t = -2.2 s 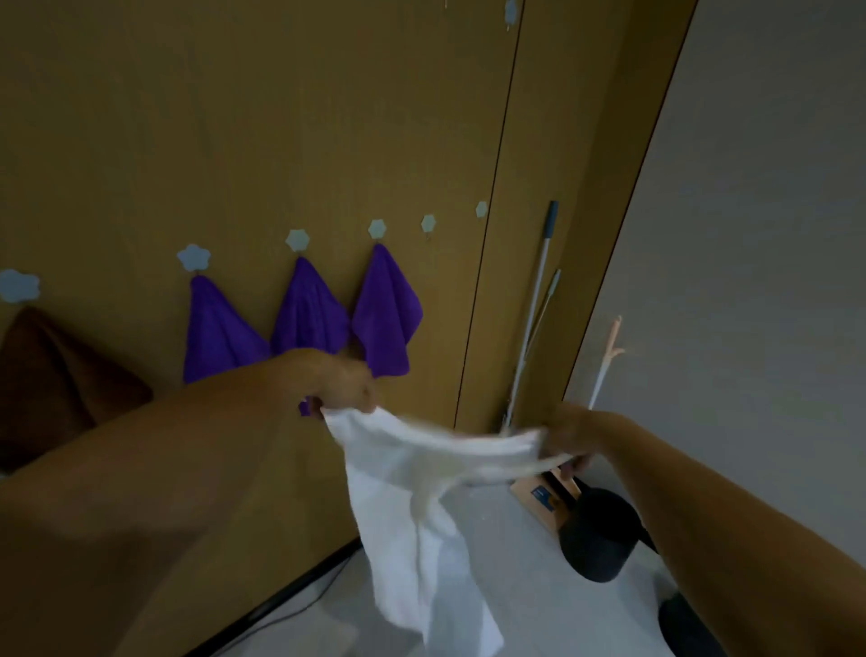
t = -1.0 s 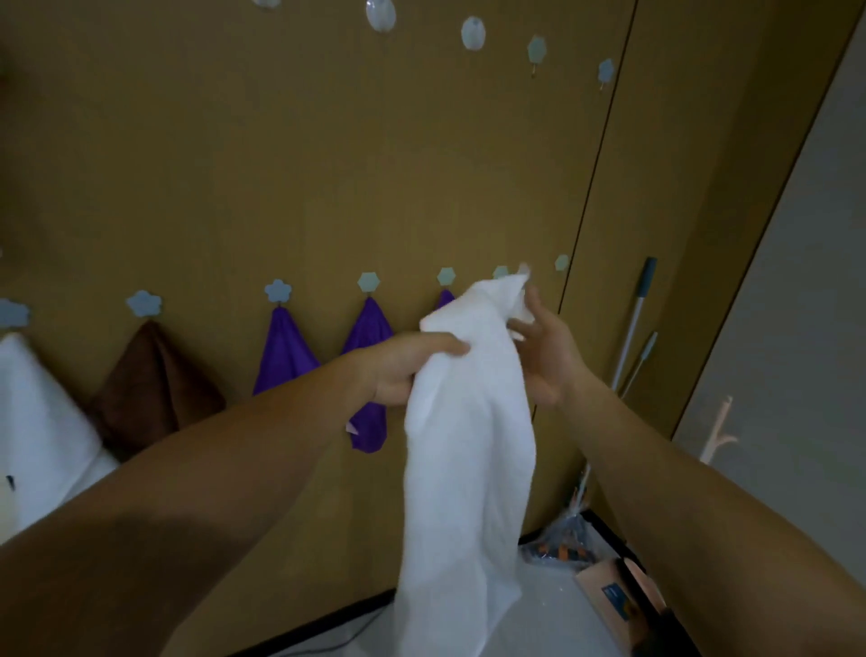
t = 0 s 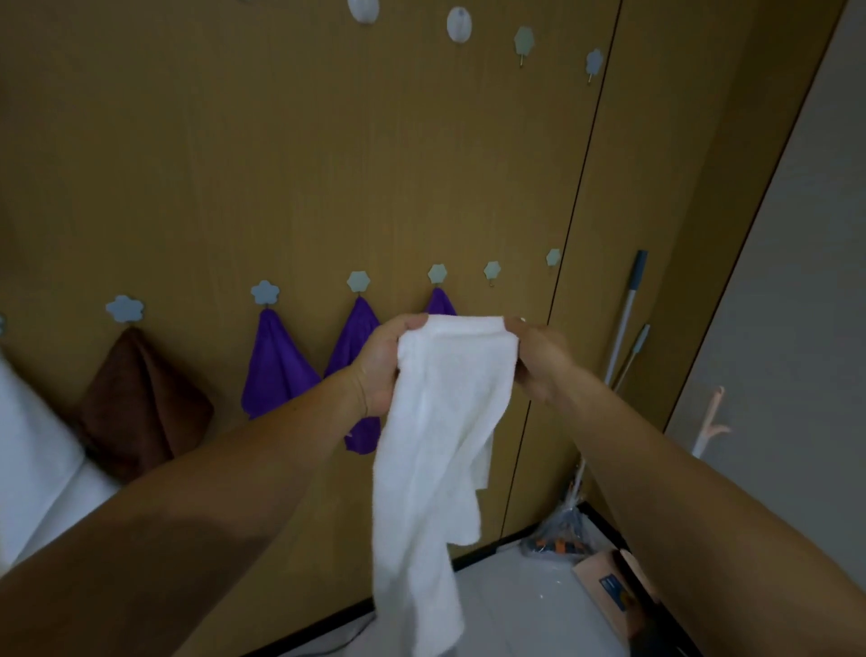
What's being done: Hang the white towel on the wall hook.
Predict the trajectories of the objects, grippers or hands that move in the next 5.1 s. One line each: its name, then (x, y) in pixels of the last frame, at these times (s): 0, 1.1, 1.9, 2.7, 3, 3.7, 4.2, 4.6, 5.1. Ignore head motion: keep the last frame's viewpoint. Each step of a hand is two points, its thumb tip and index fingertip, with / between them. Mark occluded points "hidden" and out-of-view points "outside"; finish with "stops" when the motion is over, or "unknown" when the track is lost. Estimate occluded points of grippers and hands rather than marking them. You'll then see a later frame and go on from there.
white towel: (436, 454) (425, 437) (445, 453) (443, 424) (434, 423) (392, 440) (259, 351) (149, 285) (117, 174)
right hand: (506, 320)/(499, 331) (542, 330)/(544, 342) (563, 371)/(567, 391) (517, 366)/(533, 348) (508, 335)/(522, 323) (416, 308)/(412, 286) (291, 215)/(299, 213) (167, 142)/(177, 154) outside/(123, 7)

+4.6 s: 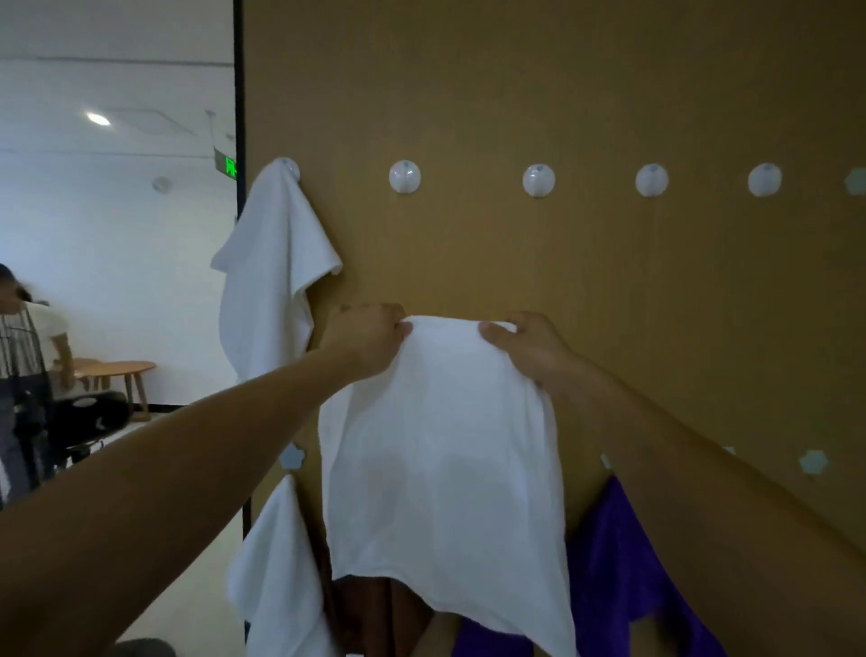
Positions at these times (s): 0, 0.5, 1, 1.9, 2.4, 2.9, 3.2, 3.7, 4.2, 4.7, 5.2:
white towel: (444, 467) (424, 349) (413, 302) (404, 303) (397, 315) (399, 320) (400, 314) (399, 301) stops
left hand: (406, 313)/(396, 329) (393, 207)/(371, 225) (379, 156)/(363, 175) (408, 182)/(408, 166) (384, 215)/(389, 219) (394, 250)/(385, 237) (397, 262)/(381, 252) (386, 305)/(352, 278) (521, 459)/(496, 418) outside unknown
right hand: (478, 326)/(485, 337) (444, 205)/(455, 220) (427, 153)/(439, 159) (412, 183)/(409, 184) (421, 209)/(415, 219) (415, 259)/(422, 258) (418, 264)/(433, 271) (453, 297)/(473, 306) (569, 466)/(585, 461) outside unknown

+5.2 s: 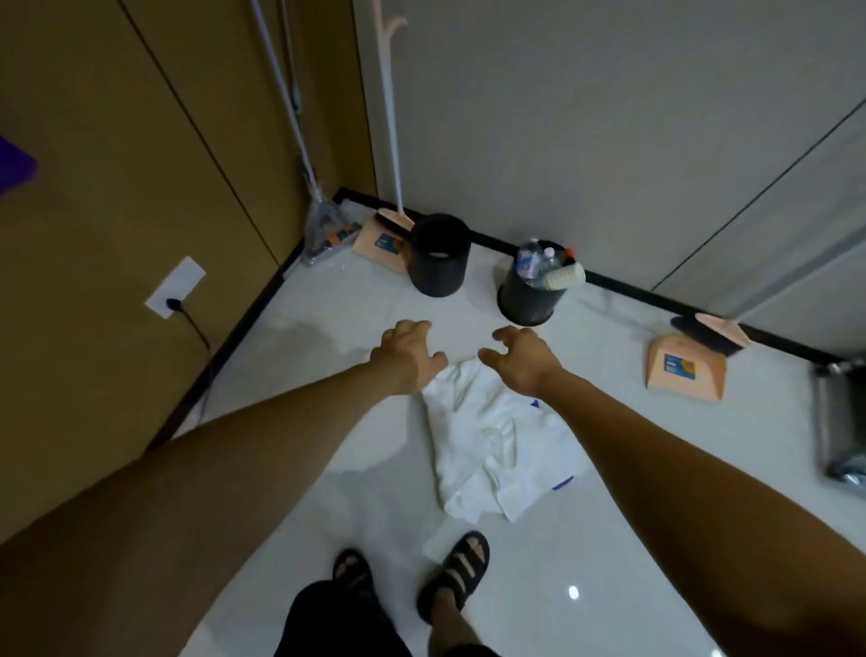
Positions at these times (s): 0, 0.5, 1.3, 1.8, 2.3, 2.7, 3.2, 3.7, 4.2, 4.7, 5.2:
white towel: (476, 433) (476, 433) (466, 422) (486, 365) (444, 268) (360, 110) (192, 306) outside outside outside outside
left hand: (443, 353)/(422, 320) (456, 411)/(449, 398) (447, 425)/(443, 410) (477, 336)/(471, 331) (428, 218)/(427, 215) (324, 172)/(324, 159) (181, 296)/(193, 279) unknown
right hand: (478, 349)/(495, 336) (484, 424)/(490, 418) (479, 429)/(477, 432) (489, 291)/(493, 296) (464, 121)/(486, 112) outside outside outside outside outside unknown

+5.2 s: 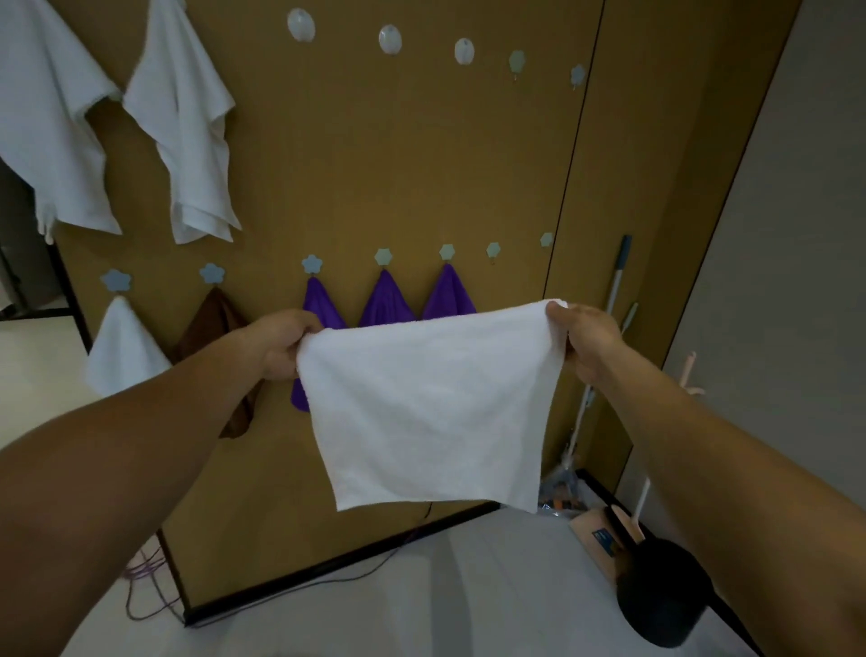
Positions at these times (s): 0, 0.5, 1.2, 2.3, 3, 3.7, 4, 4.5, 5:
white towel: (433, 409) (441, 435) (450, 421) (434, 418) (399, 397) (415, 339) (391, 308) (325, 226) (310, 161)
left hand: (319, 342)/(326, 337) (329, 368)/(325, 373) (343, 350)/(342, 354) (340, 351)/(335, 342) (317, 301)/(310, 313) (380, 227)/(371, 242) (364, 217)/(347, 235) (296, 116)/(291, 129) (285, 21)/(278, 35)
right hand: (548, 305)/(552, 308) (549, 315)/(557, 313) (571, 322)/(583, 325) (544, 320)/(546, 315) (508, 313)/(520, 323) (439, 261)/(445, 259) (402, 213)/(421, 220) (330, 129)/(341, 136) (323, 28)/(328, 38)

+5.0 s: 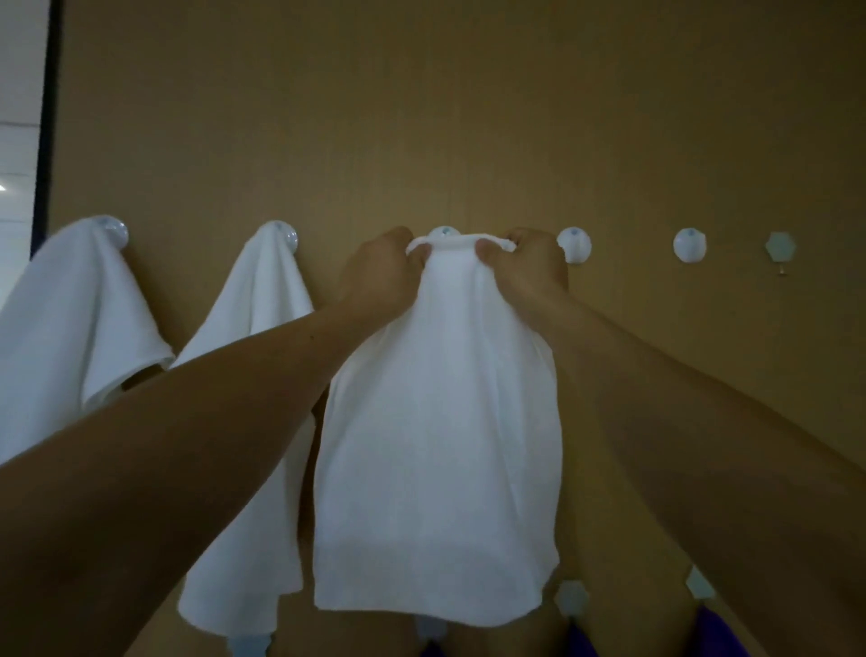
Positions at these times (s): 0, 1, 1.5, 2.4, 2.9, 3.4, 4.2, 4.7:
white towel: (444, 433) (458, 401) (461, 401) (466, 401) (451, 395) (459, 393) (457, 500) hidden
left hand: (422, 238)/(410, 257) (436, 245)/(437, 231) (427, 267)/(436, 258) (440, 409)/(422, 377) (385, 289)/(373, 290) (441, 352)/(400, 322) outside unknown
right hand: (481, 238)/(485, 251) (468, 250)/(463, 264) (461, 258)/(466, 269) (475, 353)/(473, 364) (479, 316)/(489, 307) (490, 347)/(502, 340) outside unknown

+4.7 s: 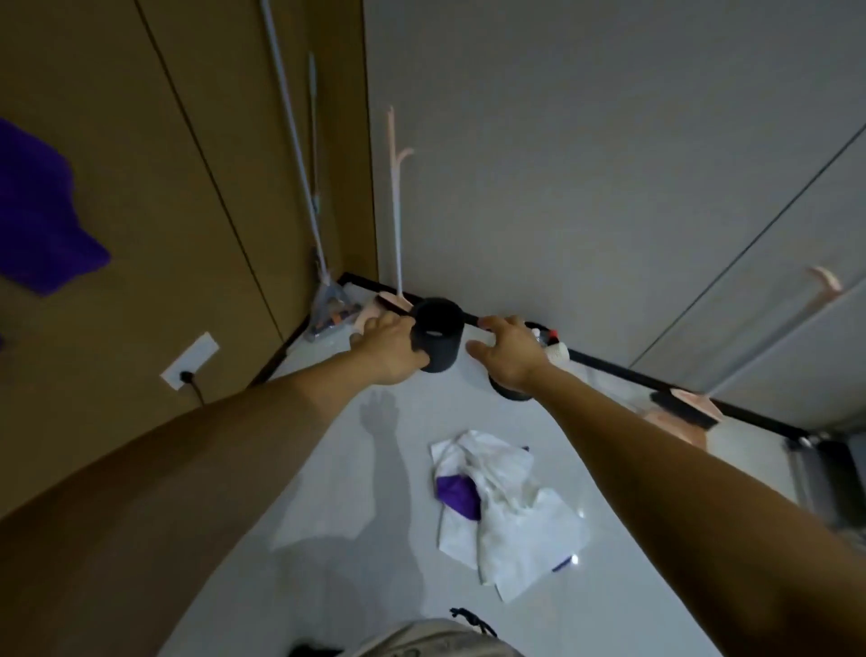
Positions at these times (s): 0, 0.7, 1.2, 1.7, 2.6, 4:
white towel: (501, 494) (501, 494) (501, 491) (509, 467) (488, 347) (84, 368)
left hand: (426, 355)/(414, 329) (498, 435)/(489, 428) (493, 492)/(487, 480) (500, 463)/(495, 455) (489, 291)/(474, 287) outside
right hand: (468, 343)/(481, 324) (531, 444)/(537, 440) (524, 510)/(525, 495) (535, 448)/(533, 454) (526, 253)/(531, 255) (158, 165)/(148, 187)

